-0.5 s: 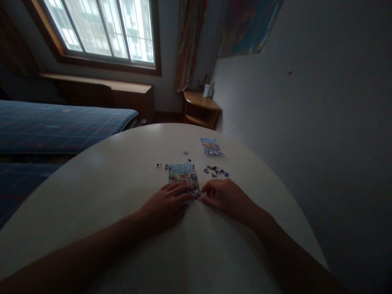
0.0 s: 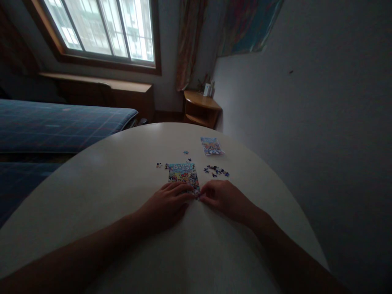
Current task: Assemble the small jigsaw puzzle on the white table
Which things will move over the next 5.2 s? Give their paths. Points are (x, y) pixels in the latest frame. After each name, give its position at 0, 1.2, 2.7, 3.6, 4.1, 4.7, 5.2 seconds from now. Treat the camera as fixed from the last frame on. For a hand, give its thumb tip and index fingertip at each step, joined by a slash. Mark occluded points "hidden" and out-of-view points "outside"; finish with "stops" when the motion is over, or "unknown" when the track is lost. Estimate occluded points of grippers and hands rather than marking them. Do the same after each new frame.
small multicolored puzzle piece: (198, 196) (194, 206) (200, 207) (198, 196) (198, 200) stops
right hand: (202, 198)/(201, 197) (200, 210)/(196, 208) (205, 212)/(202, 206) (202, 196)/(200, 198) (224, 180)/(223, 180) (220, 177)/(217, 175) (214, 172)/(211, 165)

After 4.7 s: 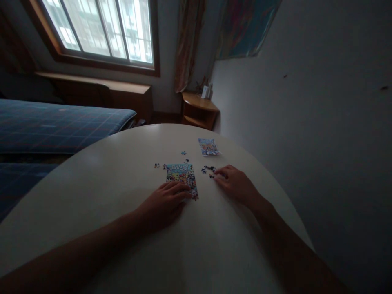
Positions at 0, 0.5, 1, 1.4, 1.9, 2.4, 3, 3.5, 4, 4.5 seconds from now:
dark blue puzzle piece: hidden (207, 168) (210, 182) (207, 192) (200, 201) (194, 203) stops
right hand: (217, 178)/(214, 175) (211, 172)/(208, 166) (214, 183)/(211, 182) (210, 193)/(208, 192) (203, 203)/(203, 203) (198, 208)/(196, 204) (197, 207)/(197, 206) (203, 211)/(200, 204) (199, 203)/(201, 203) (198, 202)/(200, 201)

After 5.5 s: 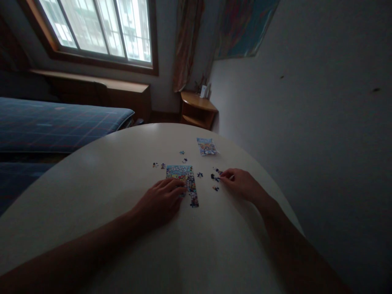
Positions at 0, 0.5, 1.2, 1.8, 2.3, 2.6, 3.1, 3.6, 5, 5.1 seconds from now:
black puzzle piece: (213, 176) (213, 176) (213, 176) (213, 181) (209, 196) (199, 205) (188, 206) stops
purple and white puzzle piece: (216, 189) (216, 188) (220, 187) (220, 187) (220, 187) (220, 187) (220, 187) (220, 187) (199, 196) (198, 197)
left hand: (177, 197)/(188, 192) (178, 199)/(191, 193) (176, 195)/(185, 188) (177, 196)/(186, 188) (177, 196)/(186, 189) (176, 196)/(186, 189) (177, 196)/(186, 190) (177, 196)/(186, 189) (187, 203)/(185, 188) (187, 202)/(185, 189)
right hand: (221, 179)/(221, 179) (216, 188)/(217, 187) (224, 178)/(223, 179) (213, 185)/(212, 180) (210, 197)/(210, 196) (200, 204)/(201, 199) (190, 207)/(191, 199) (226, 176)/(226, 178) (202, 198)/(198, 197) (201, 202)/(197, 199)

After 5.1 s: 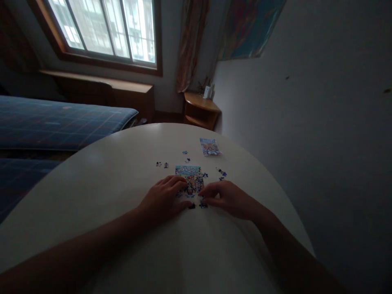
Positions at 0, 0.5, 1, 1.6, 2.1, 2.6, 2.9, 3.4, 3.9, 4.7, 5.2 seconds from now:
purple and white puzzle piece: (200, 197) (197, 204) stops
black and white puzzle piece: (159, 164) (159, 164) (159, 164) (159, 164) (159, 164) (159, 164) (159, 164) (159, 166) (158, 168) (161, 174) (165, 178)
left hand: (189, 202)/(188, 188) (188, 202)/(189, 188) (188, 202)/(188, 188) (188, 202)/(188, 189) (188, 202)/(188, 188) (188, 202)/(188, 188) (188, 202)/(188, 189) (156, 168)/(160, 162) (158, 168)/(159, 170) (160, 174)/(158, 174) (164, 178)/(164, 179)
right hand: (203, 202)/(199, 198) (198, 209)/(196, 206) (199, 209)/(200, 205) (199, 208)/(195, 204) (199, 208)/(196, 205) (199, 207)/(199, 207) (200, 208)/(199, 206) (201, 190)/(202, 191) (201, 193)/(200, 193) (203, 193)/(202, 192) (201, 209)/(202, 202)

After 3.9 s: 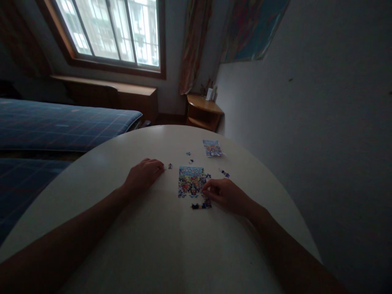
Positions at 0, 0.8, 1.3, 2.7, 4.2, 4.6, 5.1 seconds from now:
black and white puzzle piece: (163, 169) (166, 175) (169, 179) (190, 204) stops
dark patterned puzzle piece: (170, 166) (170, 166) (170, 166) (170, 166) (168, 170) (166, 183) (181, 207)
left hand: (162, 169)/(163, 170) (164, 175)/(163, 174) (168, 179)/(168, 179) (185, 203)/(187, 206) (164, 174)/(169, 168) (162, 184)/(162, 185) (175, 208)/(175, 209)
right hand: (204, 193)/(203, 194) (206, 194)/(205, 192) (205, 209)/(205, 202) (197, 210)/(194, 207) (222, 177)/(219, 175) (222, 176)/(220, 175) (231, 172)/(227, 171)

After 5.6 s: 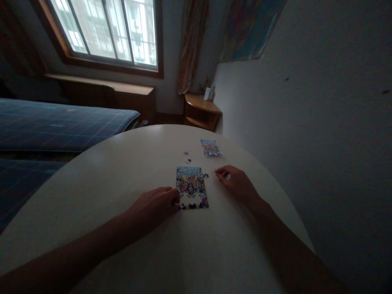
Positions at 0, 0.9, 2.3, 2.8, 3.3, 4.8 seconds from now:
blue and purple puzzle piece: (224, 175) (225, 175) (191, 187) (184, 193) (181, 197) (179, 201)
left hand: (174, 207)/(175, 205) (177, 205)/(177, 209) (185, 190)/(188, 187) (181, 195)/(180, 196) (178, 196)/(178, 200) (173, 200)/(175, 202)
right hand: (218, 175)/(215, 174) (228, 175)/(226, 175) (194, 191)/(195, 190) (188, 195)/(187, 193) (186, 211)/(186, 212) (186, 221)/(184, 213)

